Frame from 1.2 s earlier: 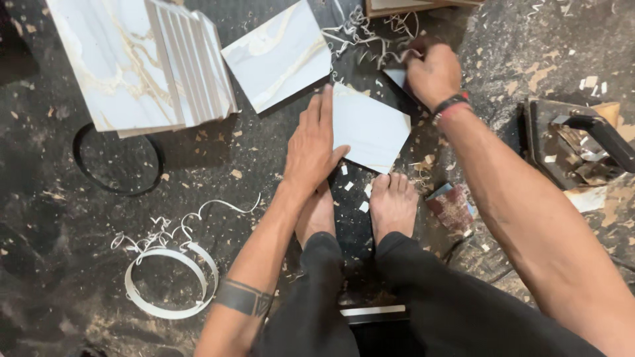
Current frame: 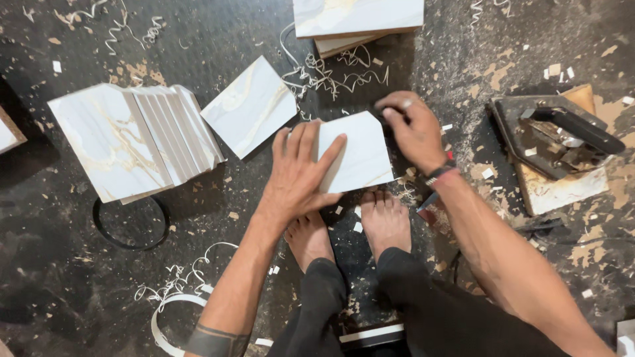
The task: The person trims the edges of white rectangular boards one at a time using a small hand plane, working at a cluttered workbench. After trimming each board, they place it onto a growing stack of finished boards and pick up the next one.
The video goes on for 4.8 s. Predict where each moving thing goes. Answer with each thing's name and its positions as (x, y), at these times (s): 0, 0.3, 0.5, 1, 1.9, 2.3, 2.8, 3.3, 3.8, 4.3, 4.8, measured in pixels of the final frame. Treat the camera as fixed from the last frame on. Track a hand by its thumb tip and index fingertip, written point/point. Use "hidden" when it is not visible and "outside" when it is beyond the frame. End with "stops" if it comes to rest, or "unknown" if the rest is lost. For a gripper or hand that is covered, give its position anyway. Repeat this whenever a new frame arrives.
white marble-patterned board with clipped corner: (347, 154) (370, 168) (376, 169) (372, 160) (375, 162) (399, 195) (384, 217) (387, 218) (381, 195) (342, 151) (306, 39)
old clothes iron with black handle: (554, 135) (554, 135) (554, 135) (554, 135) (551, 135) (502, 152) (473, 158) (479, 154) (472, 129) (456, 52) hidden
flat slotted metal plane blade: (381, 113) hidden hidden hidden (397, 130) stops
left hand: (339, 201)/(343, 134) (363, 214)/(364, 151) (369, 218)/(368, 153) (366, 207)/(370, 144) (371, 208)/(368, 147) (388, 241)/(408, 181) (373, 268)/(403, 208) (373, 270)/(403, 210) (377, 249)/(398, 186) (327, 233)/(360, 146) (300, 184)/(357, 21)
right hand: (384, 112)/(380, 101) (406, 140)/(377, 121) (409, 135)/(383, 121) (412, 127)/(382, 107) (556, 104)/(576, 132) (595, 118)/(564, 157) (557, 119)/(530, 160) (569, 117)/(530, 154) (557, 87)/(521, 130) outside/(524, 43) unknown

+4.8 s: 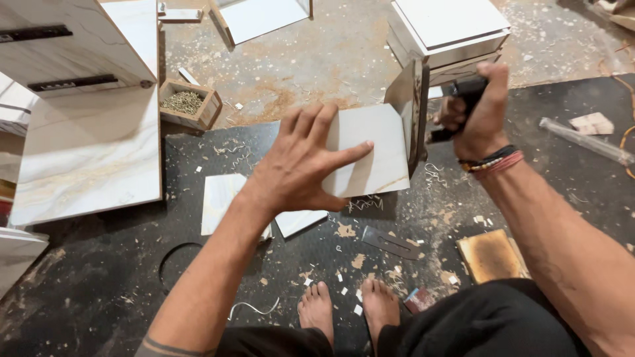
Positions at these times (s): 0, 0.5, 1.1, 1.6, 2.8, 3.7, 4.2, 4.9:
white marble-patterned board with clipped corner: (357, 152) (357, 162) (368, 183) (327, 200) (375, 189) (386, 193) (377, 173) (375, 154)
old clothes iron with black handle: (427, 107) (420, 152) (430, 163) (491, 234) (493, 254) stops
left hand: (340, 213)/(372, 146) (347, 214)/(367, 154) (346, 246)/(372, 180) (306, 254)/(327, 198) (354, 245)/(374, 182) (359, 248)/(384, 184) (354, 228)/(375, 164) (359, 183)/(379, 140)
right hand: (483, 60)/(468, 98) (470, 93)/(460, 128) (454, 102)/(447, 136) (468, 203)/(487, 227) (416, 139)/(387, 126) (425, 145)/(393, 122) (406, 106)/(376, 112) (392, 158)/(400, 144)

